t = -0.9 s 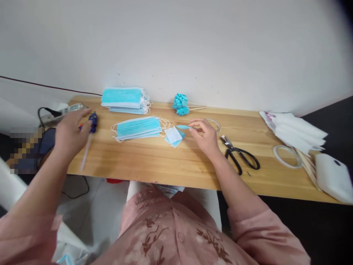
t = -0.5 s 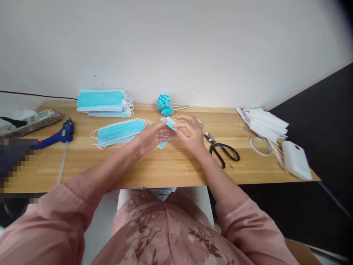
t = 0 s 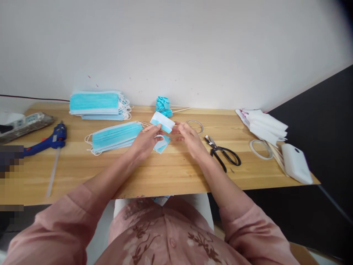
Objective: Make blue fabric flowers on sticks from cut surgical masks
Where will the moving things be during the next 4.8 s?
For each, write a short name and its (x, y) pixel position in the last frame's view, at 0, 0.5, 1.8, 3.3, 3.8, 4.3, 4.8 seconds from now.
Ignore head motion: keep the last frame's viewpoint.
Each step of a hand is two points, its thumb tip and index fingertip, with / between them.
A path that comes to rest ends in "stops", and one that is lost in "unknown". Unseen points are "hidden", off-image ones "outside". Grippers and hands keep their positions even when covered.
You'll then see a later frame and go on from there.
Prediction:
small blue and white cut mask piece: (163, 122) (166, 126) (165, 127) (165, 129) (168, 129) (173, 130) (176, 137)
left hand: (163, 125)/(162, 128) (164, 125)/(165, 129) (169, 132)/(170, 129) (174, 135)/(169, 132) (168, 134)/(164, 121) (172, 134)/(170, 135) (171, 139)/(167, 144)
right hand: (178, 124)/(173, 124) (169, 134)/(174, 141) (172, 133)/(172, 134) (173, 133)/(176, 134) (168, 138)/(169, 122) (171, 134)/(173, 119) (171, 136)/(170, 122)

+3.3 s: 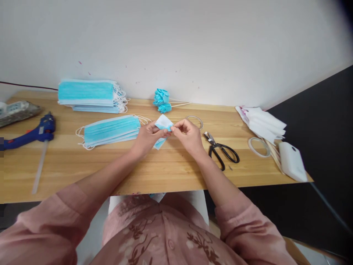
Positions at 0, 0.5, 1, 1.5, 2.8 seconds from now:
small blue and white cut mask piece: (164, 123) (167, 124) (172, 124) (175, 132) (172, 130)
left hand: (173, 129)/(168, 126) (167, 128)/(163, 115) (171, 129)/(169, 130) (169, 134)/(165, 140) (170, 129)/(167, 132)
right hand: (171, 127)/(175, 129) (167, 133)/(168, 116) (170, 128)/(172, 113) (169, 130)/(169, 116) (171, 127)/(173, 129)

